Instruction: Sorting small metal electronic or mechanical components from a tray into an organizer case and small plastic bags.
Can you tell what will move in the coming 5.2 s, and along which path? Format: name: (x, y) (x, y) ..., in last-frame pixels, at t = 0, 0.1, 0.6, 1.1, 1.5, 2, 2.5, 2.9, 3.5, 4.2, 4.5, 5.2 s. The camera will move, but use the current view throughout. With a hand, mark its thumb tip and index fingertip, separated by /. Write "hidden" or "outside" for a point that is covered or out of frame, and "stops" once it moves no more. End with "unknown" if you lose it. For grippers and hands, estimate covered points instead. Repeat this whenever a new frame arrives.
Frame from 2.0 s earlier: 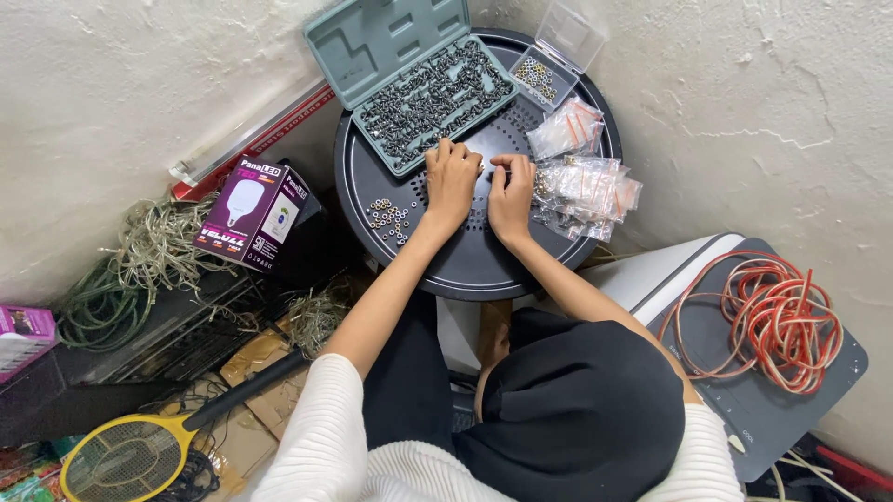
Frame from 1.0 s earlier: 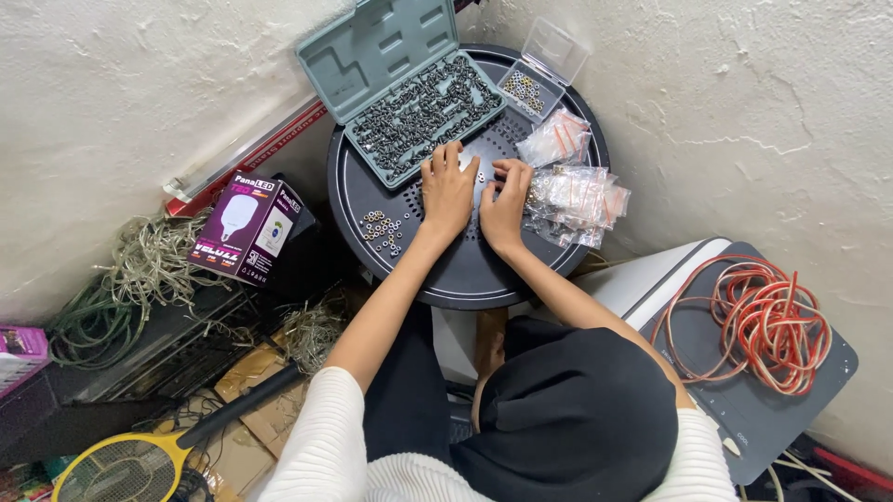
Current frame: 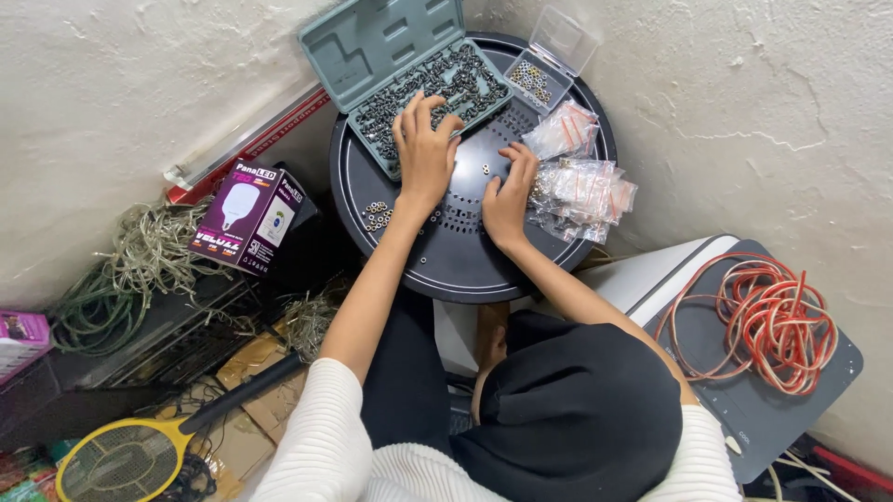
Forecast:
left hand: (456, 140)/(457, 129) (435, 149)/(433, 139) (368, 206)/(372, 200) (380, 206)/(386, 198) (381, 203)/(379, 193) (386, 197)/(386, 191) (383, 211)/(390, 209) (381, 217)/(389, 190) (391, 227)/(399, 197) (431, 214)/(443, 183) (460, 204)/(478, 171) (479, 179)/(475, 167)
right hand: (497, 182)/(500, 153) (493, 180)/(491, 157) (483, 183)/(473, 167) (482, 181)/(471, 171) (483, 180)/(471, 171) (483, 180)/(471, 172) (482, 180)/(471, 172) (482, 181)/(472, 172) (482, 181)/(472, 172) (504, 183)/(494, 160) (506, 181)/(501, 153) (497, 175)/(502, 154)

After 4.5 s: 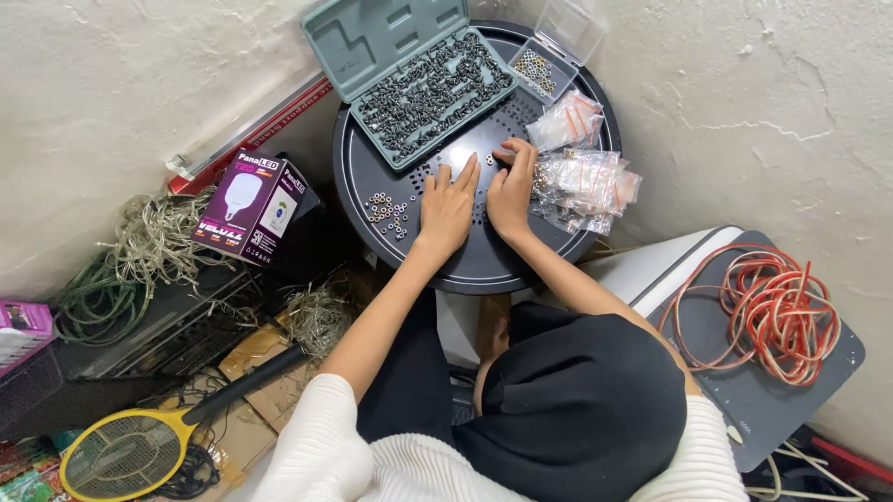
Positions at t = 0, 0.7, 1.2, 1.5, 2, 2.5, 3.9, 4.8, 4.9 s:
left hand: (459, 196)/(478, 163) (478, 170)/(474, 159) (480, 169)/(476, 163) (484, 169)/(478, 163) (484, 167)/(478, 160) (429, 175)/(428, 163) (389, 220)/(403, 215) (407, 247)/(421, 208) (412, 245)/(427, 207)
right hand: (506, 172)/(500, 144) (497, 166)/(501, 145) (493, 166)/(501, 149) (493, 165)/(500, 148) (491, 166)/(500, 150) (484, 165)/(489, 153) (482, 166)/(474, 156) stops

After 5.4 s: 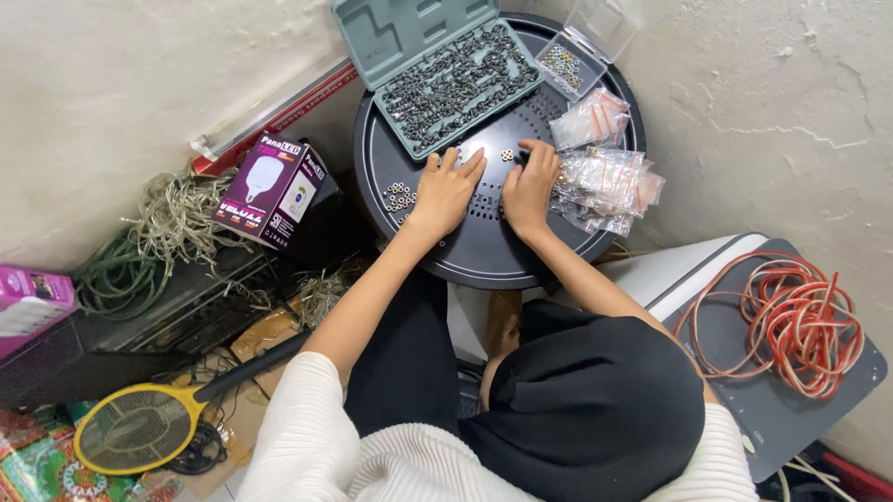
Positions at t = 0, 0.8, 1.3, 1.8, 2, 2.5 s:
few silver hex nuts: (479, 153) (500, 158) stops
left hand: (458, 186)/(484, 159) (496, 173)/(489, 154) (503, 164)/(496, 157) (503, 166)/(500, 153) stops

